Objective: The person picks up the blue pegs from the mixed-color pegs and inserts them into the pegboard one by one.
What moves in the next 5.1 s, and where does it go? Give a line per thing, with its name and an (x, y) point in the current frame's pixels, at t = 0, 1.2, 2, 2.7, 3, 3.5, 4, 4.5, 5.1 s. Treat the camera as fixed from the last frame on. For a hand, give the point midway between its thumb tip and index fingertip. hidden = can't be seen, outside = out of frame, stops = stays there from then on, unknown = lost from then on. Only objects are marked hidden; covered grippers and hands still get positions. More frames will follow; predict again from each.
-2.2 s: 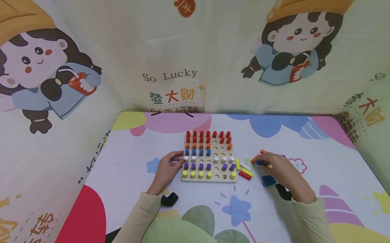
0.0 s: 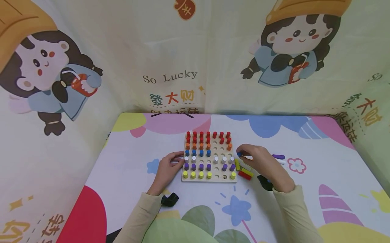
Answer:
blue wooden peg: (242, 154) (229, 151) (219, 150) (217, 150) stops
right hand: (238, 159) (226, 156) (217, 155) (215, 155) (214, 155) (215, 156) (215, 156) (219, 155) (228, 157)

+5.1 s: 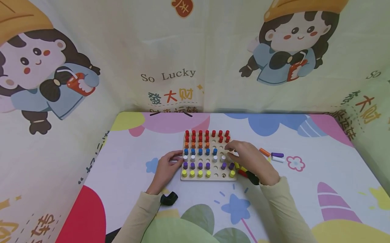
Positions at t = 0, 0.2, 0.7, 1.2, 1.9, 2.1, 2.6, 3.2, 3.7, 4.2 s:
right hand: (227, 156) (230, 158) (239, 161) (248, 164) (257, 171) (258, 173) (262, 177) stops

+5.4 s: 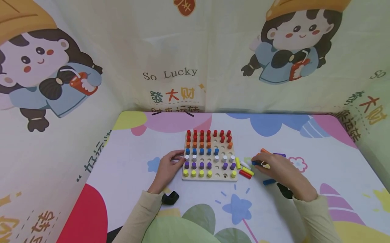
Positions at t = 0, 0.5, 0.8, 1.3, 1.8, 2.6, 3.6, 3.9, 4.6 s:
blue wooden peg: (257, 163) (252, 157) (247, 153) (238, 148) (233, 147) (227, 147) (224, 149) stops
right hand: (256, 167) (250, 162) (245, 158) (236, 153) (232, 151) (227, 150) unknown

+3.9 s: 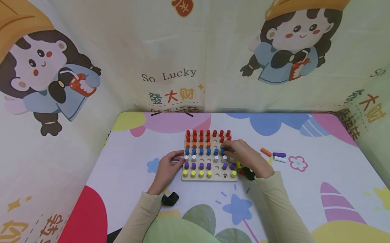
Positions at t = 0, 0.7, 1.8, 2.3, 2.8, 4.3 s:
right hand: (223, 154) (223, 154) (236, 157) (245, 163) (254, 170) (265, 184)

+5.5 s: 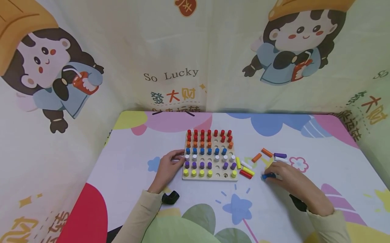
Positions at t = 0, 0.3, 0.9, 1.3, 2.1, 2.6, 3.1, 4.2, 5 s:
blue wooden peg: (268, 175) (266, 173) (261, 167) (257, 163) (247, 155) (243, 152) (240, 150) (233, 151) (232, 151)
right hand: (267, 181) (265, 177) (260, 172) (256, 168) (246, 159) (241, 156) (238, 155) (232, 155) (232, 155)

